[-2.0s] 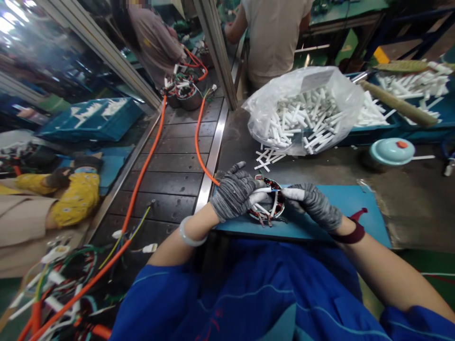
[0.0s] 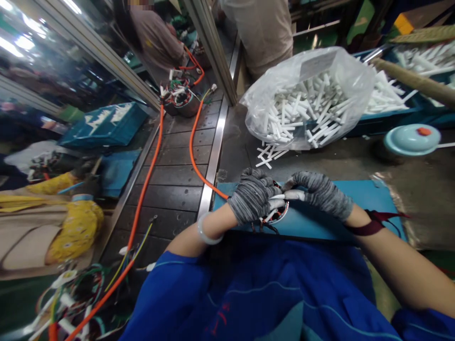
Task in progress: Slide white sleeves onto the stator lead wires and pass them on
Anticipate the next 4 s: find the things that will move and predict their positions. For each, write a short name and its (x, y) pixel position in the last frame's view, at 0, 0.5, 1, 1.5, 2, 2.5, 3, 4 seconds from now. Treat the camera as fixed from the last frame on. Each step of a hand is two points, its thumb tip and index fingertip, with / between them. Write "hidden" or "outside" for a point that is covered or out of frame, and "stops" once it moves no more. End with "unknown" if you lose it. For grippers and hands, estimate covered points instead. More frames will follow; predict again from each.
wound stator with orange cable: (270, 202) (263, 195) (268, 195) stops
white insulating sleeve: hidden hidden hidden (319, 204) (293, 191) (289, 202) (293, 199) (301, 200)
left hand: (282, 203)/(277, 192) (253, 215)/(257, 192) (267, 221)/(266, 197) (258, 214)/(265, 200) (252, 214)/(266, 203) (259, 209)/(274, 198) unknown
right hand: (288, 195)/(285, 189) (284, 194)/(284, 186) (311, 158)/(302, 155) (307, 203)/(310, 199) (286, 199)/(280, 191) (298, 202)/(298, 208) (295, 196)/(308, 219) unknown

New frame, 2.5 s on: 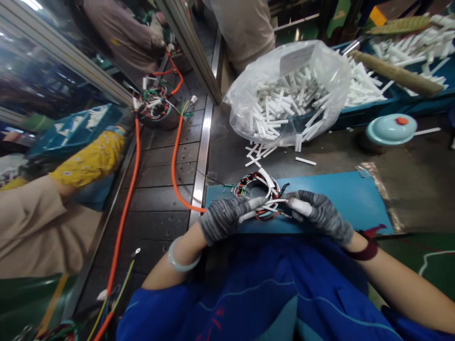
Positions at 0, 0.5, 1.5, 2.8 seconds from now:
white insulating sleeve: (280, 201) (283, 199) (291, 198) (292, 198)
white insulating sleeve: (306, 161) (306, 161) hidden (281, 222)
right hand: (288, 200)/(289, 206) (284, 196)/(300, 217) unknown

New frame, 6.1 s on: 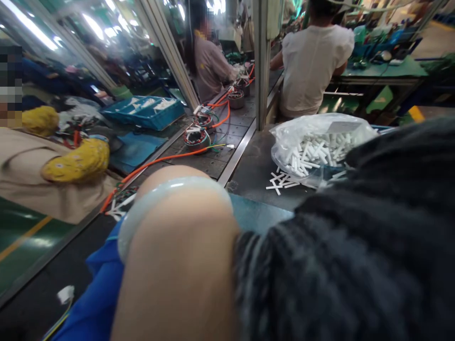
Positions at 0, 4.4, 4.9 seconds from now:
wound stator with orange cable: (195, 137) (199, 168) (228, 186)

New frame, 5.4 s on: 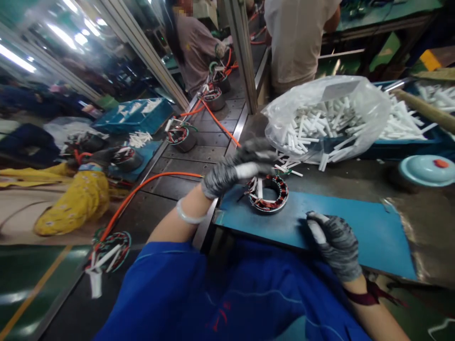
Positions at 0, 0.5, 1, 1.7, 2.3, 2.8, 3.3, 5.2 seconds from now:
wound stator with orange cable: (268, 193) (268, 196) (273, 208) (275, 209) (278, 208) (278, 209) (277, 209) (267, 193)
left hand: (256, 169)/(266, 145) (243, 169)/(246, 161) (265, 211)/(266, 194) (269, 207)/(271, 208) (280, 209)/(273, 201) (285, 213)/(273, 205) (272, 227)/(277, 194) (265, 210)/(272, 200)
right hand: (312, 221)/(306, 213) (259, 208)/(259, 201) (286, 201)/(282, 196) (274, 203)/(271, 200) (293, 207)/(289, 201) (294, 204)/(295, 200) (294, 221)/(296, 204) unknown

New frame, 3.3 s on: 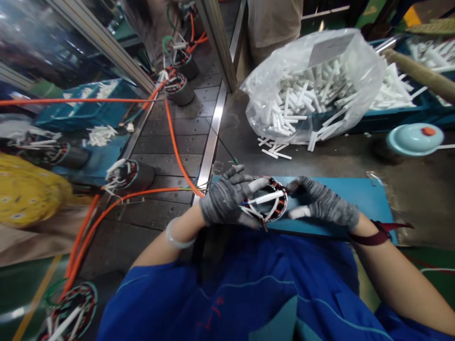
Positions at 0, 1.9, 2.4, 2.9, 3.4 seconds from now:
wound stator with orange cable: (267, 200) (254, 181) (253, 185) (254, 185) (250, 187)
white insulating sleeve: hidden hidden (300, 168) (292, 201) (268, 203)
left hand: (263, 220)/(265, 183) (254, 202)/(261, 189) (247, 203)/(259, 196) (251, 205)/(263, 196) (254, 206)/(262, 196)

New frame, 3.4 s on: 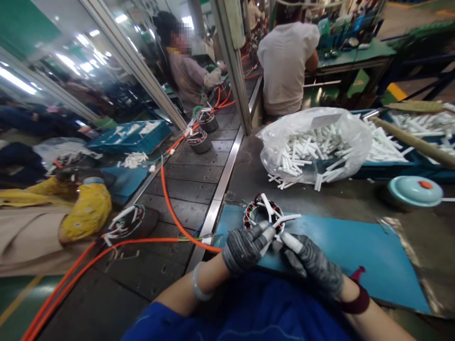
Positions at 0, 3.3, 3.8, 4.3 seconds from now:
wound stator with orange cable: (263, 220) (98, 276) stops
wound stator with orange cable: (199, 141) (205, 168) (230, 201) (270, 231)
left hand: (265, 240)/(273, 231) (211, 170)/(207, 164) (234, 211)/(227, 203) (271, 228)/(279, 205)
right hand: (284, 233)/(273, 251) (316, 248)/(309, 238) (317, 248)/(309, 238) (295, 231)/(287, 223)

